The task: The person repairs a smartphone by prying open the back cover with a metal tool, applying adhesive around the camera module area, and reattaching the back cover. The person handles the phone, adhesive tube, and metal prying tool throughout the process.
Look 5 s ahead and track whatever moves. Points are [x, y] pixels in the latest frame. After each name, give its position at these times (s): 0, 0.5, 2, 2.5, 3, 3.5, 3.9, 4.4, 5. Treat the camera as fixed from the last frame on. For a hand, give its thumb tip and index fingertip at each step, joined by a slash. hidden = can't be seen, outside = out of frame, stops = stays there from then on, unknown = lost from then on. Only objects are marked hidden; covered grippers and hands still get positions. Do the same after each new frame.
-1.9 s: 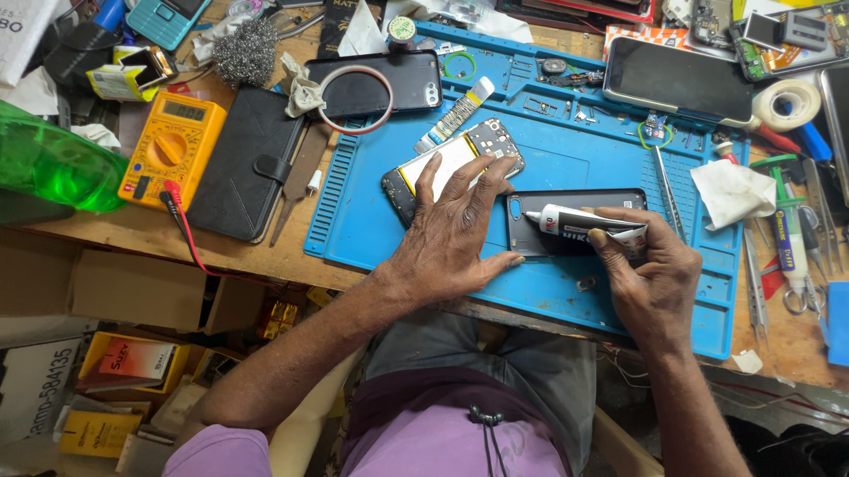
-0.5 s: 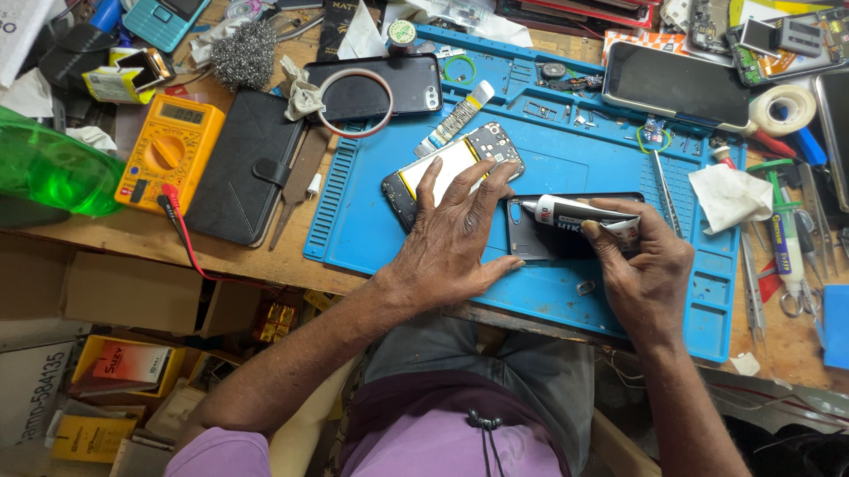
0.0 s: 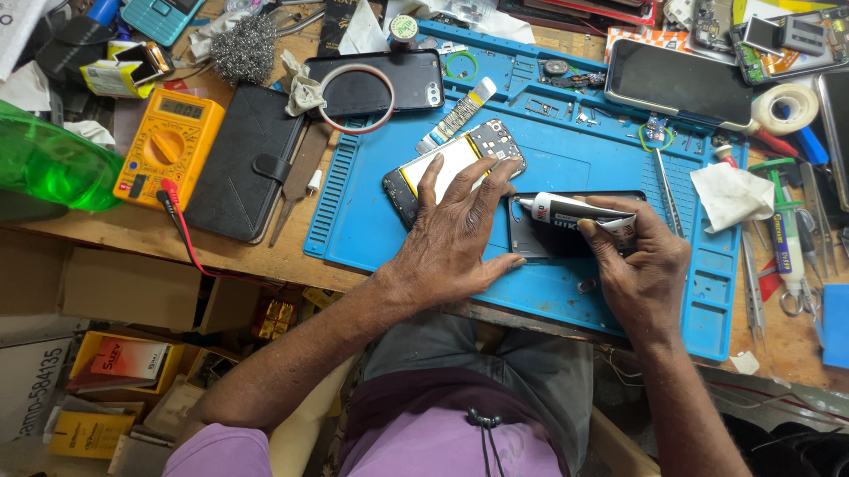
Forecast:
black and white adhesive tube: [577, 217] [707, 203] [678, 305] [592, 285] [583, 282] [582, 283] [583, 282] [589, 280] [611, 121]
small white tube cap: [314, 182] [314, 182] [382, 217] [479, 229] [478, 228] [481, 228] [484, 227] [509, 240] [555, 111]
left hand: [521, 265]/[514, 165] [524, 258]/[512, 156] [385, 247]/[375, 211] [475, 232]/[478, 225] [475, 231]/[479, 224] [477, 231]/[480, 224] [480, 231]/[483, 224] [504, 246]/[508, 231] [531, 277]/[543, 207]
right hand: [580, 225]/[591, 207] [734, 222]/[724, 197] [678, 315]/[681, 292] [592, 293]/[596, 267] [581, 292]/[585, 268] [580, 293]/[585, 267] [582, 292]/[586, 265] [585, 289]/[593, 261] [640, 115]/[672, 82]

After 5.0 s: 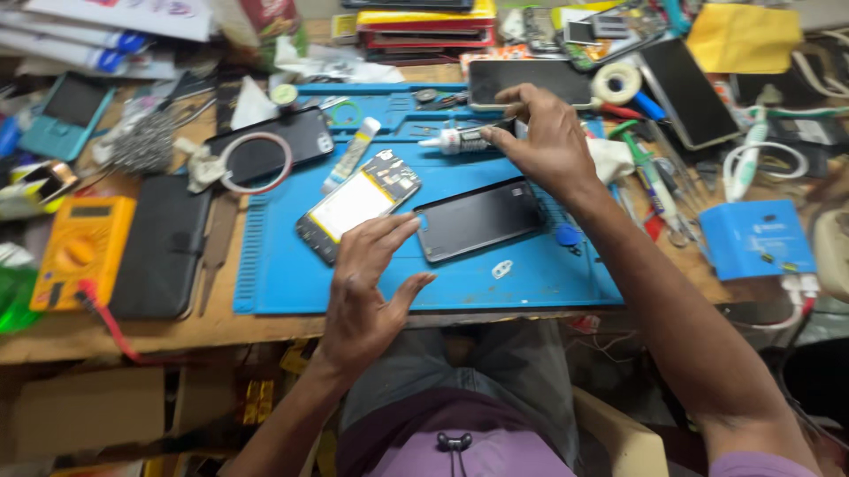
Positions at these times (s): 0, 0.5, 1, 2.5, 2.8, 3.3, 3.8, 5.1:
small oval camera lens cover: [501, 269] [497, 271] hidden [435, 219] [426, 217] [422, 220] [420, 219] [430, 224]
left hand: [436, 279]/[421, 217] [435, 280]/[421, 215] [423, 273]/[406, 213] [440, 266]/[404, 183] stops
right hand: [498, 127]/[512, 97] [518, 279]/[502, 267] [539, 296]/[501, 273] [444, 211]/[439, 204] [434, 210]/[432, 201] [430, 210]/[426, 195] [442, 246]/[426, 217] [452, 245]/[432, 215]

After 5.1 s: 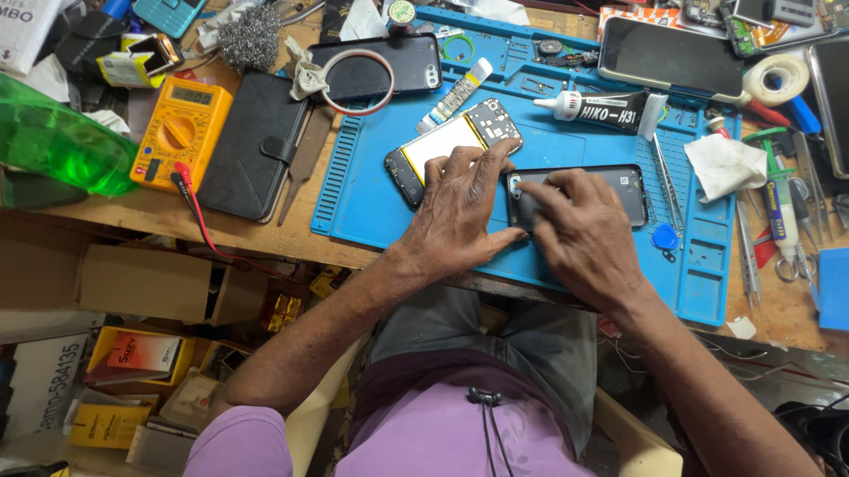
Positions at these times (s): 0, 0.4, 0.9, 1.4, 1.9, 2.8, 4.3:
dark phone back cover: [584, 193] [584, 193] [584, 193] [584, 193] [584, 193] [584, 193] [591, 259]
small oval camera lens cover: [515, 187] [515, 187] [515, 187] [515, 187] [515, 187] [515, 187] [579, 177]
left hand: [522, 241]/[516, 142] [515, 244]/[513, 192] [517, 239]/[519, 193] [517, 242]/[521, 174] [520, 241]/[532, 170] [523, 239]/[525, 168] [561, 183]/[575, 187]
right hand: [539, 216]/[526, 179] [614, 222]/[606, 177] [617, 217]/[614, 172] [609, 212]/[607, 174] [528, 184]/[537, 166] [533, 236]/[530, 181] [649, 243]/[567, 220]

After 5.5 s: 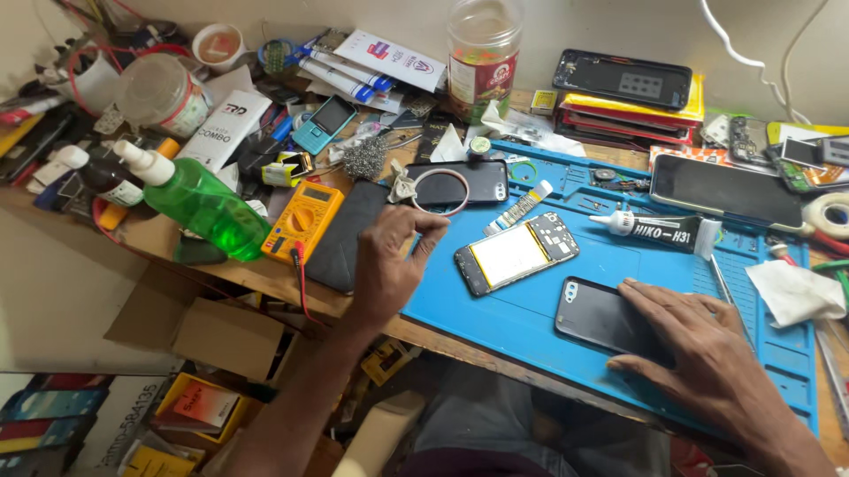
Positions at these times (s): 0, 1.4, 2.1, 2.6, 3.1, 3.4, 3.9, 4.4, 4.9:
dark phone back cover: [617, 322] [605, 306] stops
dark phone back cover: [455, 183] [490, 145] [588, 100] [510, 128] [532, 135] [561, 175] [565, 185] stops
small oval camera lens cover: [570, 291] [553, 275] stops
thin red tape ring: [440, 192] [445, 180] [577, 182] [511, 168] [572, 150] stops
left hand: [449, 231]/[445, 219] [476, 182]/[504, 111] [602, 134]/[585, 27] [515, 98]/[508, 75] [538, 98]/[540, 71] [573, 140]/[581, 115] [576, 149]/[585, 126] stops
right hand: [613, 363]/[626, 284] [666, 323]/[680, 297] [599, 226]/[615, 190] [544, 171]/[547, 160] [628, 103]/[633, 92] [603, 128]/[607, 113] [600, 133]/[602, 123] [598, 137]/[599, 126] [593, 141]/[595, 127]

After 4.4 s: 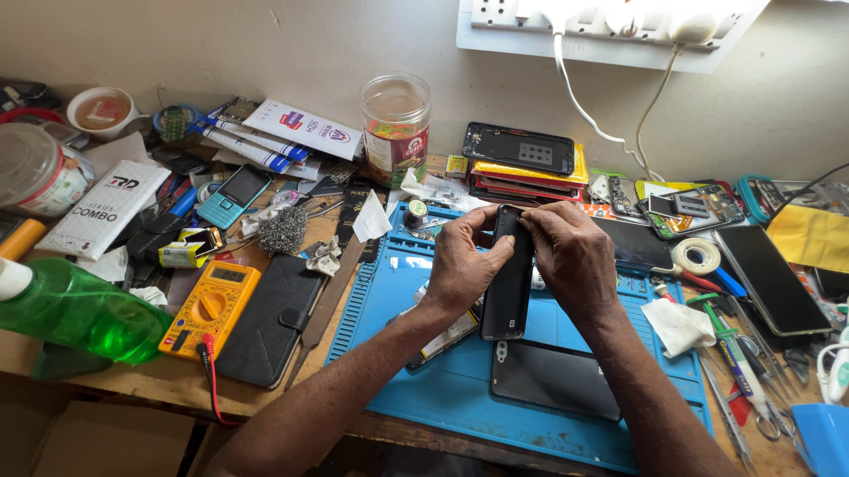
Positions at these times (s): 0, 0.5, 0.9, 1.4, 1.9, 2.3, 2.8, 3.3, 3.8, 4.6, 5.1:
black and white adhesive tube: [539, 278] [539, 278] [539, 278] [539, 278] [539, 278] [539, 278] [539, 278] [539, 278] [577, 292] [492, 274] [576, 257]
small white tube cap: [523, 281] [523, 281] [523, 281] [523, 281] [523, 281] [523, 281] [523, 281] [523, 281] [523, 281] [533, 275] [539, 270]
dark phone back cover: [508, 273] [507, 276] [507, 277] [506, 276] [506, 278] [413, 241] [363, 261] [358, 278] stops
tiny flash lens piece: hidden hidden hidden hidden [523, 223] [535, 260] [549, 304] [562, 344] stops
left hand: [512, 240]/[515, 218] [512, 241]/[515, 218] [510, 243]/[513, 219] [510, 242]/[514, 220] [511, 240]/[515, 221] [430, 209]/[431, 174] [390, 239]/[388, 214] [404, 215]/[399, 199] [462, 221]/[461, 215] [537, 276]/[535, 264] [540, 274]/[538, 265]
right hand: [527, 225]/[527, 216] [524, 229]/[524, 217] [526, 224]/[526, 216] [525, 226]/[526, 217] [529, 222]/[533, 217] [582, 223]/[578, 226] [561, 338]/[564, 332] [585, 322]/[577, 312] [627, 303]/[612, 287] [601, 260]/[590, 235] [616, 272]/[611, 254]

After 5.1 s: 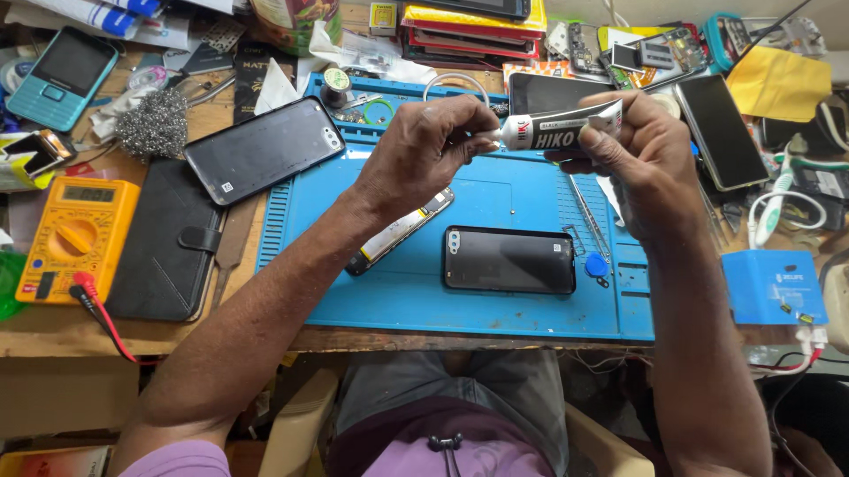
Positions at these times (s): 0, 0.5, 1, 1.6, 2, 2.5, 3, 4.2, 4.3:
black and white adhesive tube: [561, 129] [523, 243] [479, 268] [462, 271] stops
small white tube cap: [494, 139] [432, 135] stops
left hand: [495, 144]/[493, 132] [435, 133]/[423, 129] stops
right hand: [586, 134]/[581, 110] [563, 249]/[584, 233] [524, 274]/[531, 250] [516, 278]/[524, 253] stops

